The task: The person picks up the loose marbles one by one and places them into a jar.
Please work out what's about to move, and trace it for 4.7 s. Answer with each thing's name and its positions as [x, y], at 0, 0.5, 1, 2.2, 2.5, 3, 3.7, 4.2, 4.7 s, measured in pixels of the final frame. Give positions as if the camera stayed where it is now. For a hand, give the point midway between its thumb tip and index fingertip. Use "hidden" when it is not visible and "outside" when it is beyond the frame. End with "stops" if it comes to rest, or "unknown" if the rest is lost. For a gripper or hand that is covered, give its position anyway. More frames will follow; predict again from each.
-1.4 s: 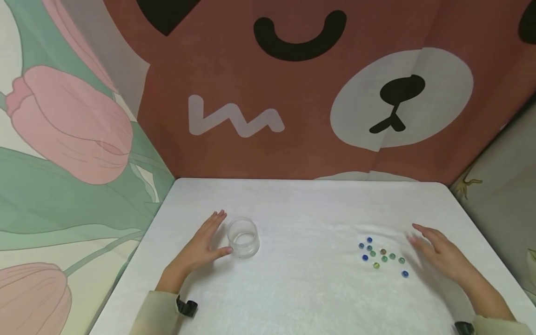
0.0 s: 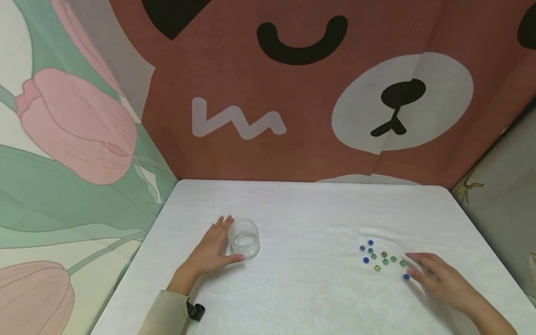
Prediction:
blue glass marble: [406, 276] [406, 276] [406, 276] [407, 277] [407, 277] [401, 274] [368, 263] [353, 258] [333, 252]
right hand: [409, 262] [406, 275] [406, 279] [406, 278] [407, 278] [401, 279] [369, 266] [353, 261] [334, 255]

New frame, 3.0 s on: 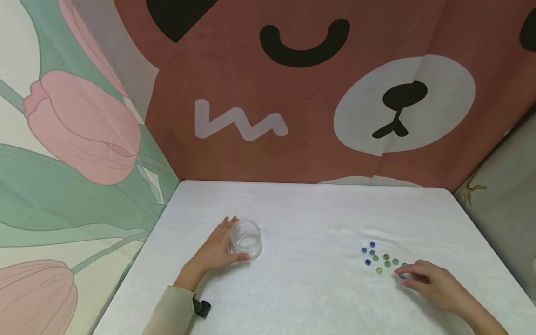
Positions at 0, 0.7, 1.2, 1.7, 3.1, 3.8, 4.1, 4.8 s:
blue glass marble: [403, 275] [369, 265] [354, 260] [335, 253] [294, 242] [275, 235] [268, 233] [255, 231]
right hand: [403, 280] [371, 268] [354, 263] [335, 257] [294, 245] [274, 238] [267, 235] [254, 234]

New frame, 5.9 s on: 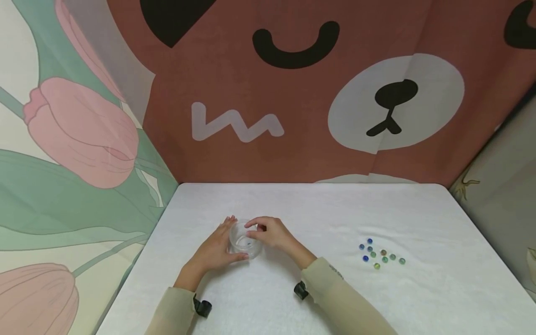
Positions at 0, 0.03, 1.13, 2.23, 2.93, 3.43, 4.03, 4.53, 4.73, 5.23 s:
right hand: [248, 232] [248, 232] [260, 228] [294, 229] [324, 233] [352, 237] [391, 247] [408, 252] [410, 254] [407, 259]

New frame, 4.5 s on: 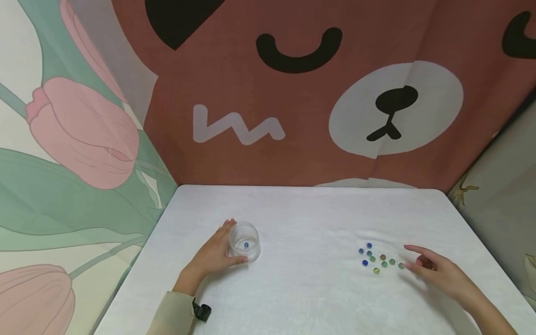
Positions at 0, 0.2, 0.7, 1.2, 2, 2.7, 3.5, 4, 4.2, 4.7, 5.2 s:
green glass marble: [401, 266] [401, 266] [401, 266] [401, 266] [401, 266] [401, 265] [395, 257] [385, 253] [381, 252] [373, 251] [363, 250]
right hand: [408, 257] [410, 258] [406, 263] [404, 266] [404, 266] [404, 265] [397, 258] [387, 256] [383, 255] [375, 253] [367, 253]

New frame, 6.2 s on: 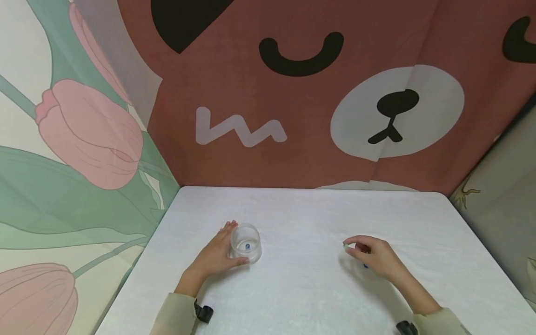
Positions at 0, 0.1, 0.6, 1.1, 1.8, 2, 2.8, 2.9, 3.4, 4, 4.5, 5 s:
green glass marble: [346, 246] [344, 246] [330, 244] [318, 242] [299, 240] [291, 239] [270, 235] [268, 235] [258, 236] [251, 234] hidden hidden
right hand: [348, 247] [346, 247] [332, 246] [319, 244] [300, 242] [293, 242] [271, 238] [268, 237] [259, 238] [252, 237] stops

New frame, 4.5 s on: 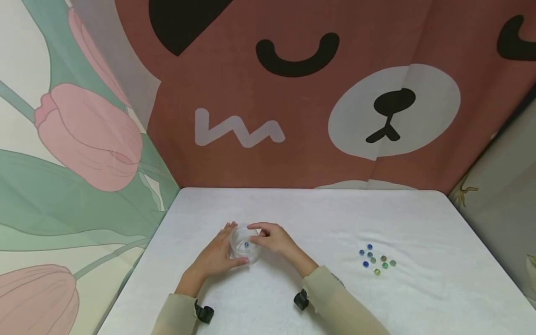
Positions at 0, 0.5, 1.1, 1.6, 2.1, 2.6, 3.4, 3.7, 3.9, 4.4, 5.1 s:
right hand: [251, 234] [251, 234] [254, 232] [265, 233] [277, 235] [292, 238] [324, 245] [336, 247] [341, 250] [366, 251] [385, 256]

